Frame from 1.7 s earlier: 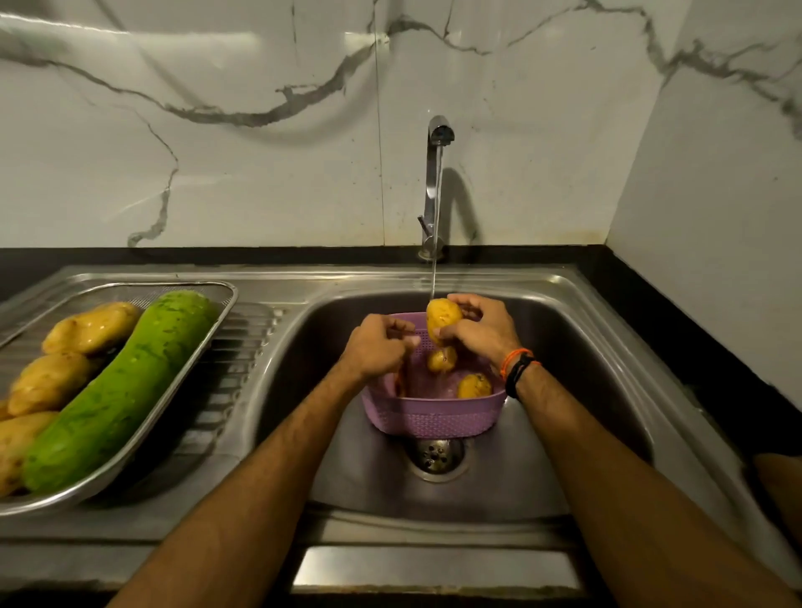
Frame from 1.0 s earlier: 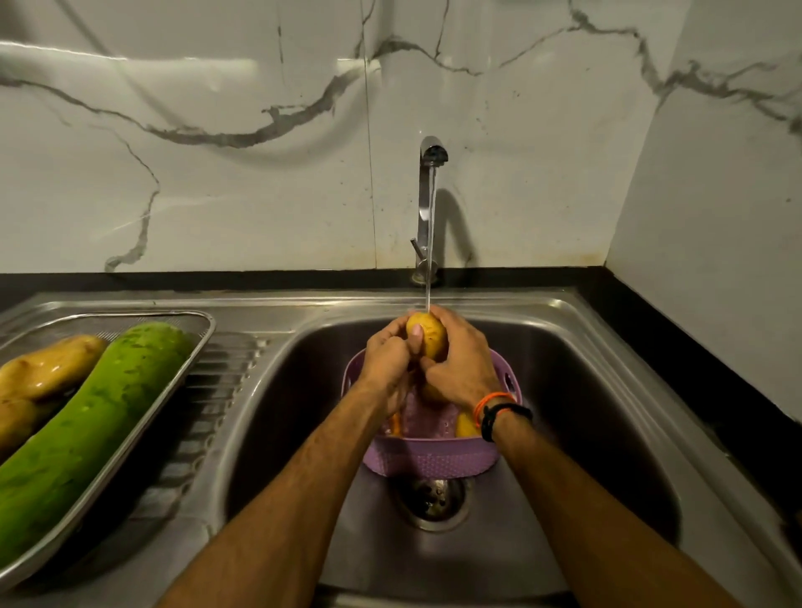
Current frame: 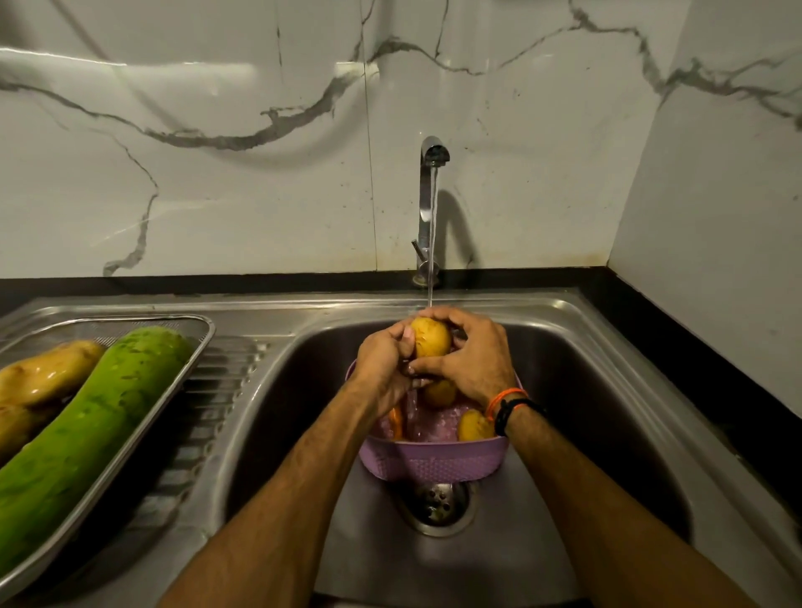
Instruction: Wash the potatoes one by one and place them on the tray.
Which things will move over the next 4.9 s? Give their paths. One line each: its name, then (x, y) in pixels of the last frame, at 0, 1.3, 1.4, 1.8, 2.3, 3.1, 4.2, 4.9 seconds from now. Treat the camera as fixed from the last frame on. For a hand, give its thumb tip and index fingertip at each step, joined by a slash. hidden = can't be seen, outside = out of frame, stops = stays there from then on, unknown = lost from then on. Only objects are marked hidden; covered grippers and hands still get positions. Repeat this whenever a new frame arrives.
left hand: (409, 336)/(426, 322) (426, 342)/(426, 322) (428, 340)/(425, 322) (435, 334)/(428, 323) (422, 336)/(422, 326) (431, 335)/(436, 320) (429, 327)/(430, 319) (440, 332)/(443, 320)
right hand: (407, 369)/(422, 316) (431, 362)/(424, 319) (430, 359)/(421, 319) (431, 357)/(427, 318) (413, 368)/(424, 311) (421, 365)/(428, 308) (421, 345)/(421, 312) (429, 351)/(425, 318)

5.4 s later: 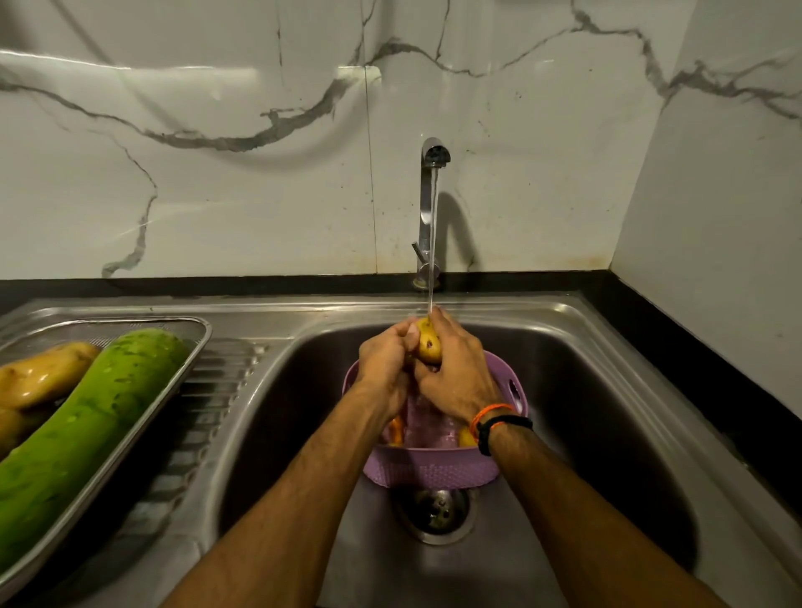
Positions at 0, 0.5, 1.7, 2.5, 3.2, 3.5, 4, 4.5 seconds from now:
right hand: (418, 362)/(434, 306) (424, 348)/(431, 308) (428, 359)/(419, 314) (423, 345)/(431, 315) (417, 342)/(421, 316) (420, 348)/(418, 322) (416, 353)/(438, 318) (430, 357)/(435, 323)

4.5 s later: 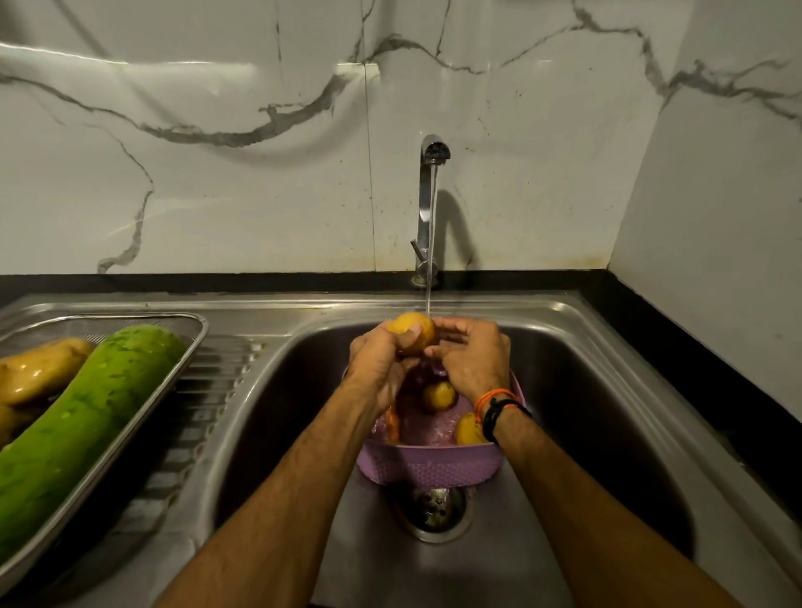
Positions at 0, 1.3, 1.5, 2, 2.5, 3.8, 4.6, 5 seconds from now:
left hand: (418, 336)/(416, 326) (424, 339)/(419, 311) (421, 340)/(415, 313) (423, 349)/(424, 314) (430, 344)/(424, 317) (437, 352)/(422, 317) (428, 338)/(427, 315) (427, 335)/(421, 313)
right hand: (428, 355)/(433, 321) (421, 343)/(426, 303) (424, 346)/(420, 310) (421, 358)/(418, 312) (426, 354)/(419, 313) (426, 362)/(431, 309) (420, 364)/(426, 309) (423, 360)/(431, 304)

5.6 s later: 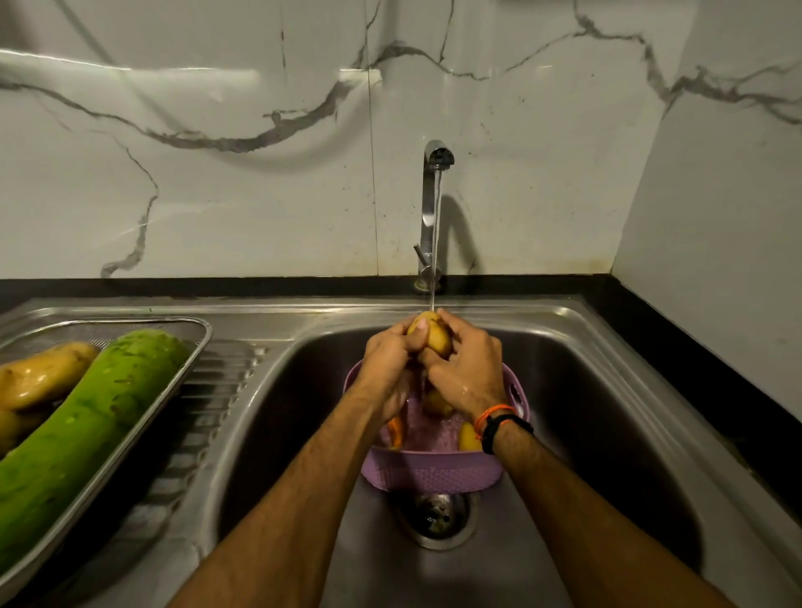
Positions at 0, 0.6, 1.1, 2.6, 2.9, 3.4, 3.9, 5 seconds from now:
yellow oval potato: (431, 335) (423, 332) (428, 332) (430, 340) (425, 342) (427, 345) (428, 345) (412, 331)
left hand: (426, 330)/(432, 320) (430, 334)/(433, 315) (437, 333)/(431, 317) (425, 330)/(430, 318) (418, 332)/(422, 315) (420, 342)/(428, 318) (417, 339)/(421, 334) (421, 336)/(423, 327)
right hand: (415, 354)/(437, 305) (425, 359)/(425, 311) (427, 357)/(426, 315) (425, 355)/(429, 311) (421, 367)/(423, 318) (426, 368)/(417, 317) (422, 371)/(430, 320) (421, 356)/(426, 301)

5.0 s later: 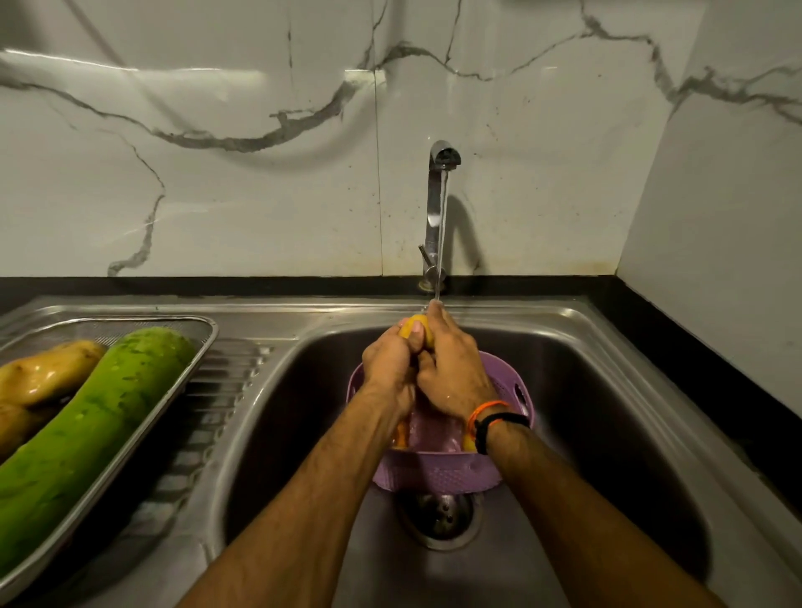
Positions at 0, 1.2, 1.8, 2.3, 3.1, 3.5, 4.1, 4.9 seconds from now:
yellow oval potato: (417, 331) (435, 337) (448, 329) hidden hidden hidden (435, 348) (413, 356)
left hand: (426, 337)/(428, 327) (441, 337)/(424, 317) (452, 341)/(437, 298) (461, 327)/(445, 306) (464, 324)/(447, 308) (460, 323)/(448, 312) (379, 312)/(418, 325) (404, 315)/(431, 336)
right hand: (426, 356)/(431, 301) (433, 355)/(447, 312) (455, 318)/(436, 323) (446, 331)/(431, 333) (445, 331)/(432, 334) (442, 335)/(436, 335) (478, 331)/(451, 342) (476, 323)/(443, 344)

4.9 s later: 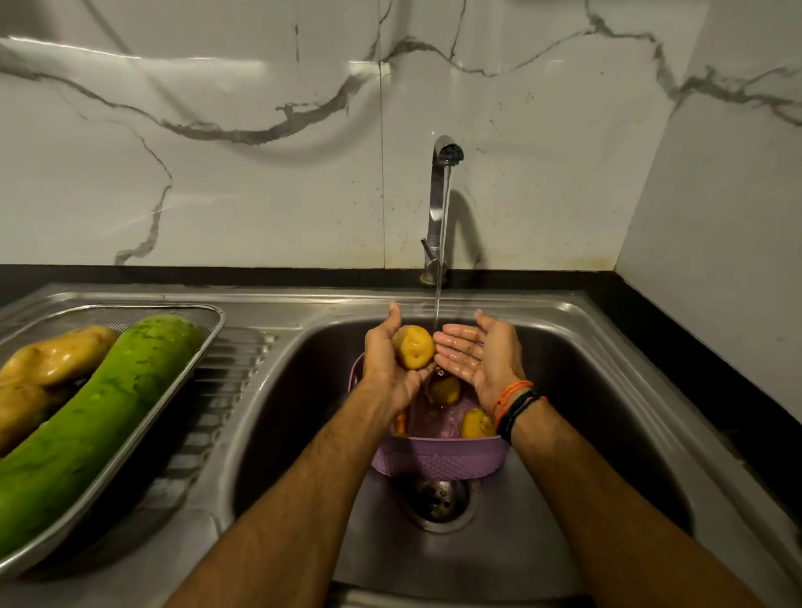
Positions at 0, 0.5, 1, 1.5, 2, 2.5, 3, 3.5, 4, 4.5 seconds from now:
yellow oval potato: (414, 346) (366, 349) (336, 374) (340, 410) (140, 325) outside outside outside outside hidden
left hand: (406, 306)/(432, 327) (391, 368)/(390, 348) (340, 403)/(349, 378) (351, 455)/(351, 413) (170, 358)/(151, 308) outside outside (273, 386)/(254, 335) (421, 410)/(405, 376) (426, 421)/(413, 390)
right hand: (475, 315)/(443, 335) (409, 372)/(401, 384) (369, 439)/(386, 421) (370, 443)/(387, 417) (219, 385)/(222, 367) outside outside (307, 360)/(313, 334) (466, 404)/(462, 389) (464, 432)/(459, 401)

